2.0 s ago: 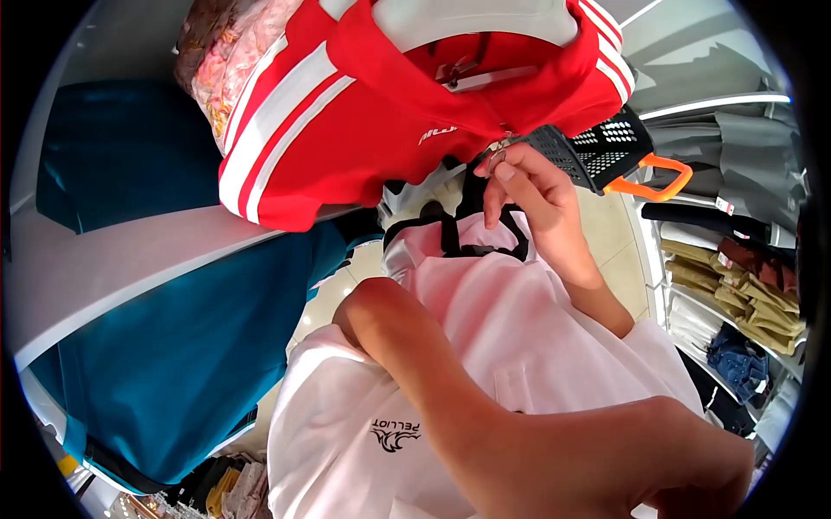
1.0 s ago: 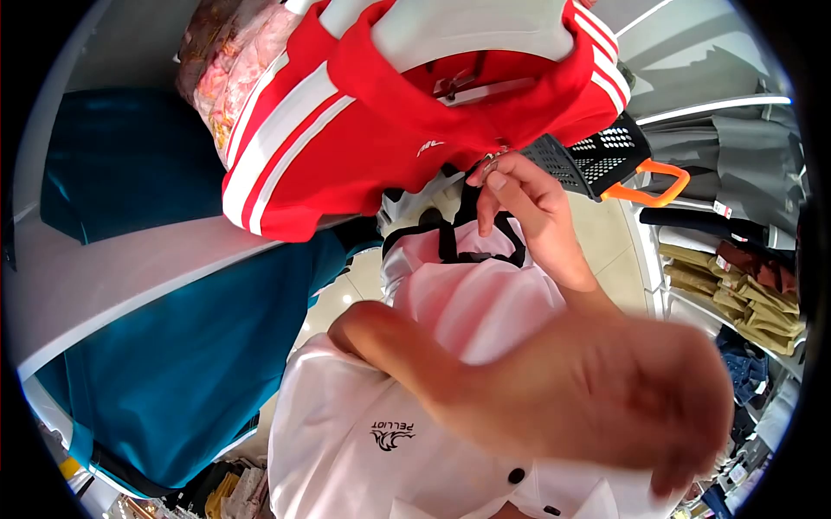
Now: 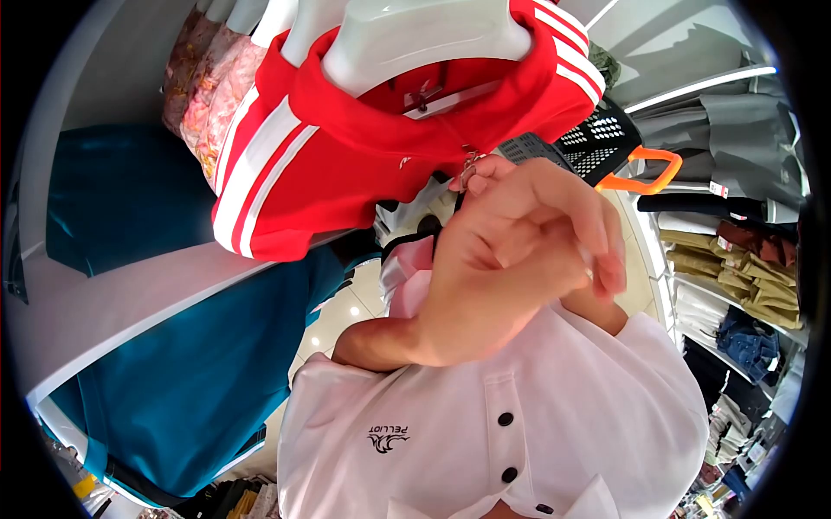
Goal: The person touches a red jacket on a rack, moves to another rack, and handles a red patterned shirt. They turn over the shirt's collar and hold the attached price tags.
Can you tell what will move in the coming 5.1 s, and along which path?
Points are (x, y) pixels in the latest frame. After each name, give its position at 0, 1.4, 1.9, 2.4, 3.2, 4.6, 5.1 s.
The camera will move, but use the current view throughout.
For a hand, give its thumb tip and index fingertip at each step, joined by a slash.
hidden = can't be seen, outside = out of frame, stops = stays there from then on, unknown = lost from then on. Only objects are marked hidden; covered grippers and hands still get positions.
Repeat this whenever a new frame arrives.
left hand: (587, 252)/(595, 245) outside outside outside (596, 323)/(571, 332) (609, 328)/(594, 351) (590, 331)/(580, 352)
right hand: (471, 183)/(453, 184) (466, 179)/(447, 188) (469, 178)/(452, 188) (470, 180)/(453, 190) (513, 177)/(455, 182) (499, 282)/(469, 187) (472, 303)/(432, 210)

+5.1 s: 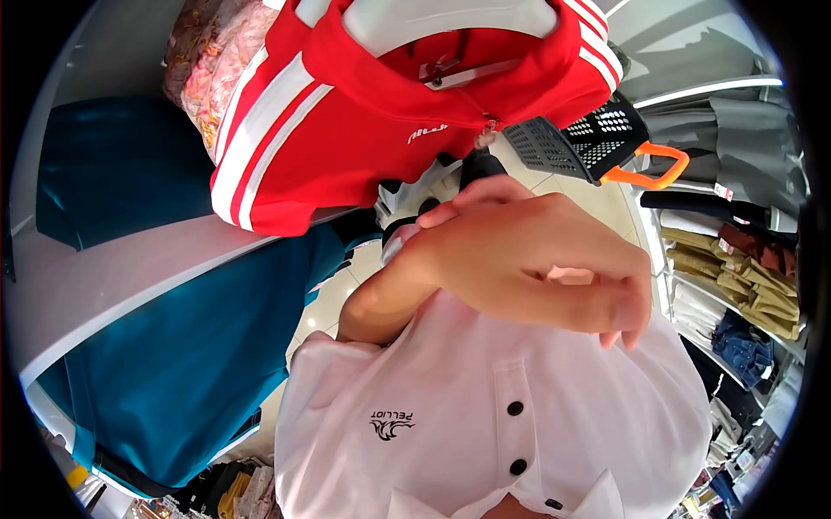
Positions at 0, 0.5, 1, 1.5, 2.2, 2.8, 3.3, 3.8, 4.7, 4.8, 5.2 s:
left hand: (611, 316)/(597, 337) (458, 417)/(438, 367) (515, 422)/(483, 398) (594, 272)/(592, 337) (582, 140)/(626, 211) (630, 275)/(642, 253) (495, 441)/(557, 452) (604, 370)/(606, 286) (485, 181)/(463, 160) (499, 201)/(479, 176) (473, 219)/(457, 200)
right hand: (488, 281)/(447, 182) (442, 280)/(462, 220) (463, 295)/(481, 219) (520, 286)/(487, 244) (533, 209)/(502, 218) (509, 213)/(476, 246) (511, 243)/(499, 304) (526, 209)/(517, 279) (481, 222)/(469, 236) (483, 216)/(468, 241) (498, 247)/(478, 249)

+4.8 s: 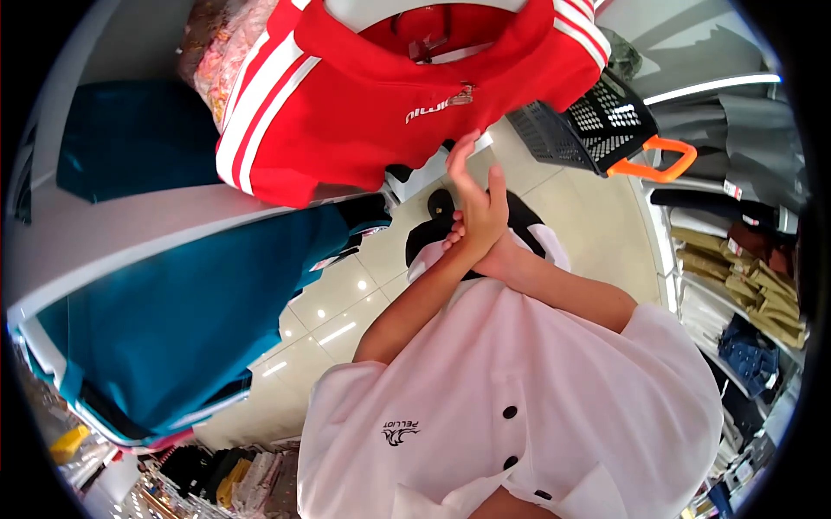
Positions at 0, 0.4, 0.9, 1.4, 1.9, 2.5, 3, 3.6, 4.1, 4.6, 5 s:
red zip top with white stripes: (405, 104) (405, 104) (405, 104) (405, 104) (417, 93) (426, 94) (414, 99) (417, 99) (424, 93) (426, 121) (402, 200)
left hand: (493, 178)/(471, 153) (473, 201)/(457, 182) (464, 267)/(457, 264) (418, 281)/(408, 267) (339, 181)/(329, 173) (331, 199)/(313, 198) (321, 243)/(330, 202) (402, 188)/(392, 177) (393, 182)/(360, 169) (402, 239)/(404, 233) (434, 277)/(434, 269)
right hand: (480, 196)/(465, 220) (496, 229)/(477, 232) (527, 198)/(516, 197) (481, 157)/(468, 159) (583, 44)/(596, 25) (540, 41)/(558, 13) (512, 91)/(504, 69) (510, 71)/(495, 71) (529, 53)/(510, 48) (480, 141)/(476, 145) (459, 161)/(452, 164)

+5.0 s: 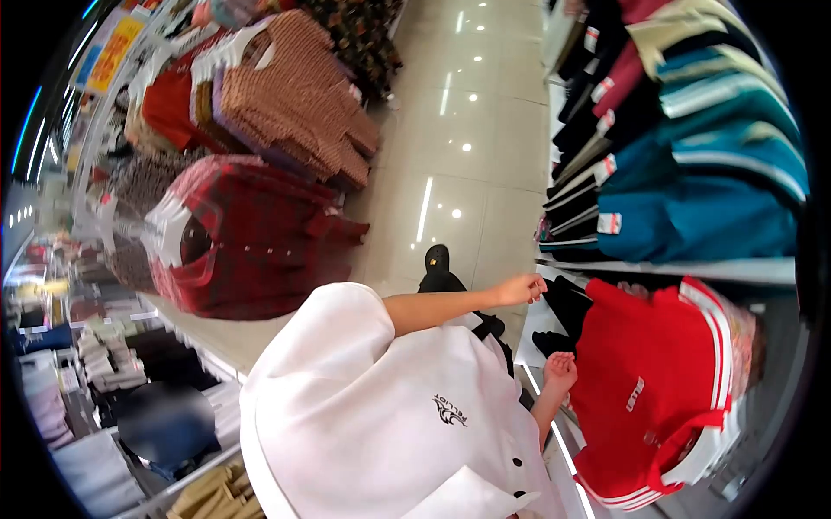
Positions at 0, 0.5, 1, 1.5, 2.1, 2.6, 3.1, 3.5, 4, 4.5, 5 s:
red and grey patterned shirt: (253, 244) (253, 244) (253, 244) (247, 247) (260, 244) (283, 242) (291, 255) (306, 253) (317, 237) (314, 241) (301, 249)
left hand: (541, 289)/(544, 292) (411, 209)/(419, 215) (303, 225)/(309, 221) (249, 284)/(247, 294) (268, 272)/(261, 277) (308, 287)/(311, 289) (339, 298)/(343, 299) (337, 289)/(343, 286) (353, 273)/(354, 279) (349, 281)/(350, 286) (312, 288)/(311, 285)
right hand: (570, 360)/(572, 354) (495, 212)/(492, 209) (328, 169)/(328, 174) (244, 166)/(236, 148) (268, 200)/(279, 179) (306, 210)/(308, 203) (299, 222)/(296, 224) (326, 233)/(319, 239) (330, 241)/(327, 247) (318, 250)/(318, 252) (340, 231)/(341, 233)

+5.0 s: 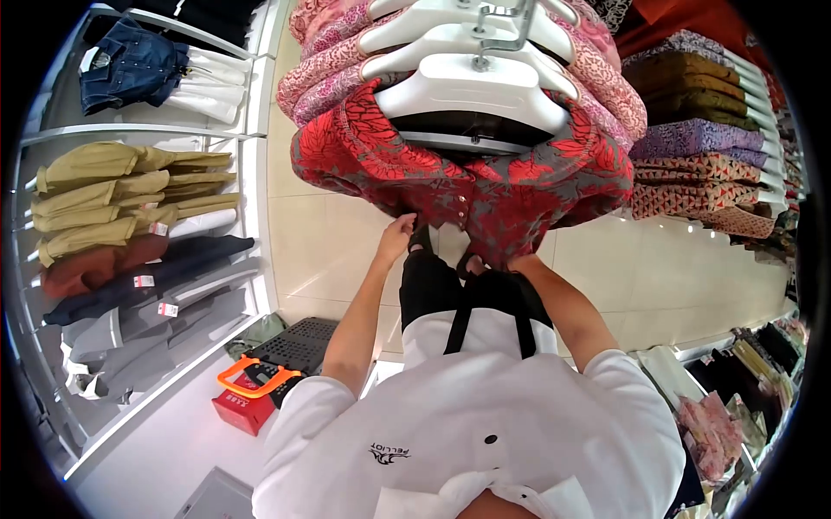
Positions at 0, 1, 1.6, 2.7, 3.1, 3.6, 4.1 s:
red and grey patterned shirt: (461, 192) (462, 168) (470, 191) (460, 178) (462, 190) (465, 196) (467, 194)
left hand: (411, 226)/(414, 218) (455, 166)/(448, 166) (453, 211)/(444, 197) (450, 205)/(445, 200) (449, 215)/(447, 211) (484, 226)/(471, 212) (476, 221)/(464, 209)
right hand: (492, 247)/(489, 243) (504, 247)/(503, 237) (468, 215)/(482, 192) (471, 194)/(463, 207) (482, 194)/(488, 224) (492, 200)/(491, 228) (493, 201)/(497, 232)

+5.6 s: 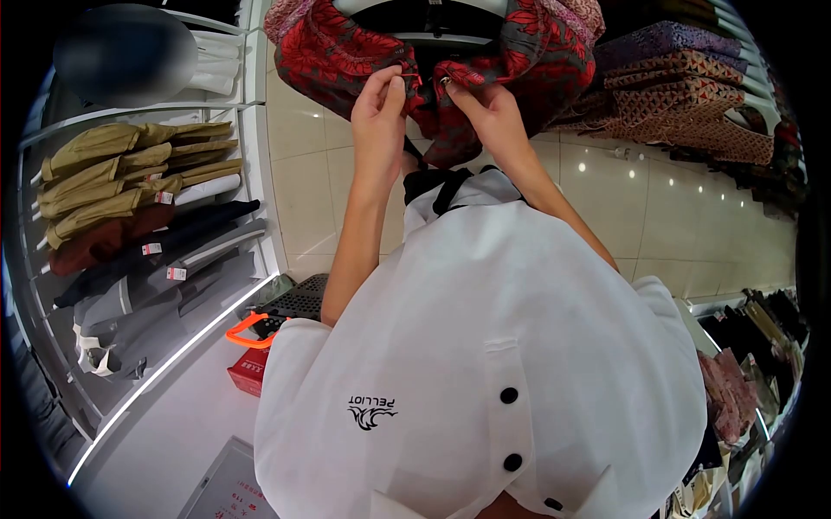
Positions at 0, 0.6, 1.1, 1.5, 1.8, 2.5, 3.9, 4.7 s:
left hand: (397, 78)/(404, 67) (398, 84)/(404, 71) (416, 88)/(418, 83) (390, 90)/(398, 82) (393, 89)/(397, 86) (421, 100)/(416, 92) (415, 99)/(413, 92) (411, 103)/(415, 93)
right hand: (452, 87)/(444, 76) (450, 85)/(446, 82) (437, 91)/(432, 87) (441, 84)/(434, 78) (439, 93)/(435, 81) (442, 88)/(444, 75) (443, 96)/(437, 80) (436, 104)/(444, 90)

